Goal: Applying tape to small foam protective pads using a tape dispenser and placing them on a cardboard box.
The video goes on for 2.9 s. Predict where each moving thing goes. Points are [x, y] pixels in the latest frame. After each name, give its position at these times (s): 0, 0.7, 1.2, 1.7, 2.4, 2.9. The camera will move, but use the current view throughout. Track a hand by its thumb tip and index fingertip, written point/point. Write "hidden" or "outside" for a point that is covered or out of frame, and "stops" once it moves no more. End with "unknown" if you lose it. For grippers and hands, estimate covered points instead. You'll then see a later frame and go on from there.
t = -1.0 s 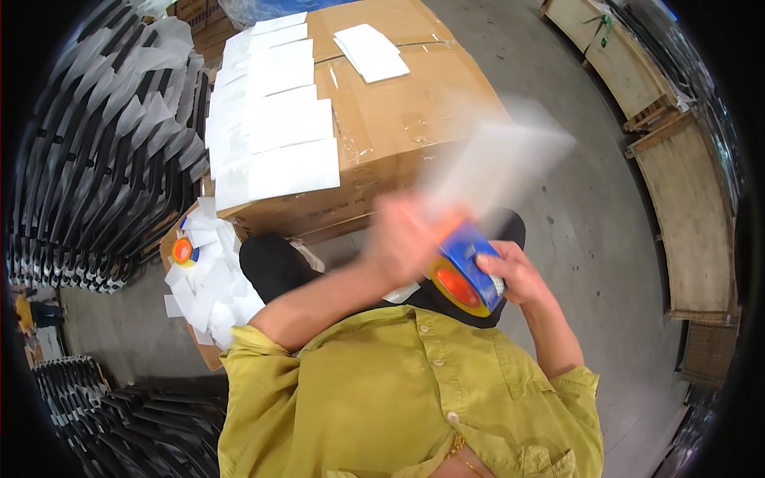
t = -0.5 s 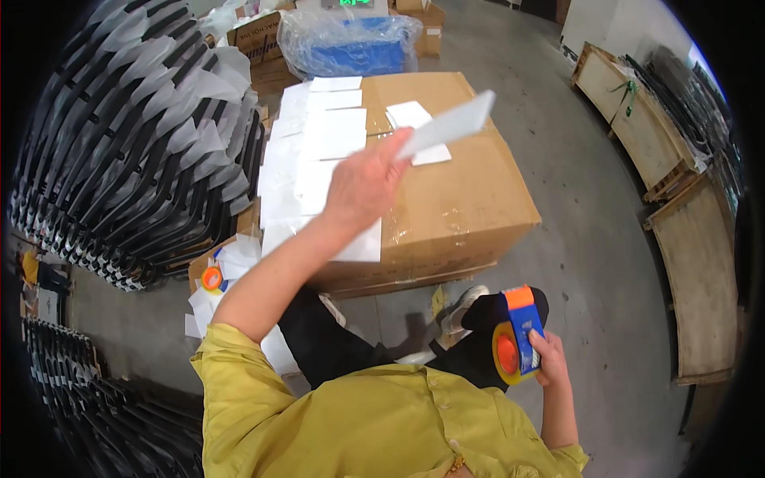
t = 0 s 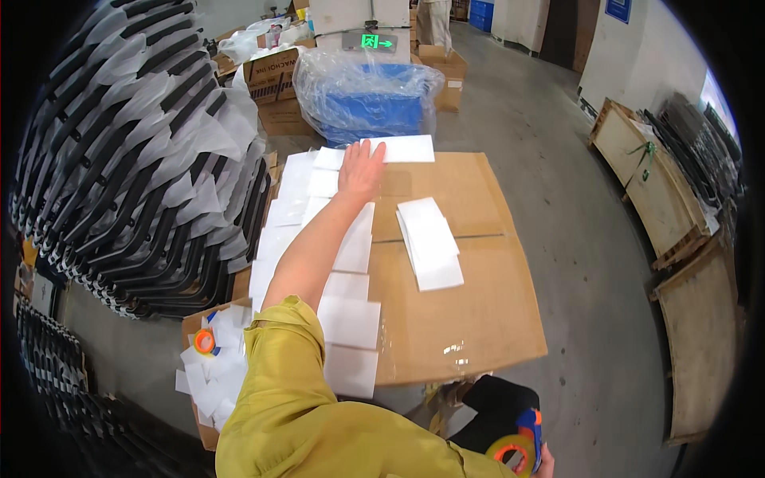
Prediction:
white foam pad: [392, 149] [365, 158] [373, 164] [402, 197] [398, 207] [403, 184]
blue and orange tape dispenser: [519, 447] [510, 441] [501, 456] [521, 474] [504, 444] [496, 447]
left hand: [381, 164]/[381, 145] [373, 166]/[370, 157] [368, 170]/[366, 163] [367, 160]/[368, 158] [396, 231]/[394, 201] [381, 196]/[383, 193]
right hand: [546, 444]/[526, 443] [529, 445]/[518, 446] [525, 452]/[508, 448] outside/[527, 469] [525, 454]/[514, 443] [516, 457]/[504, 445]

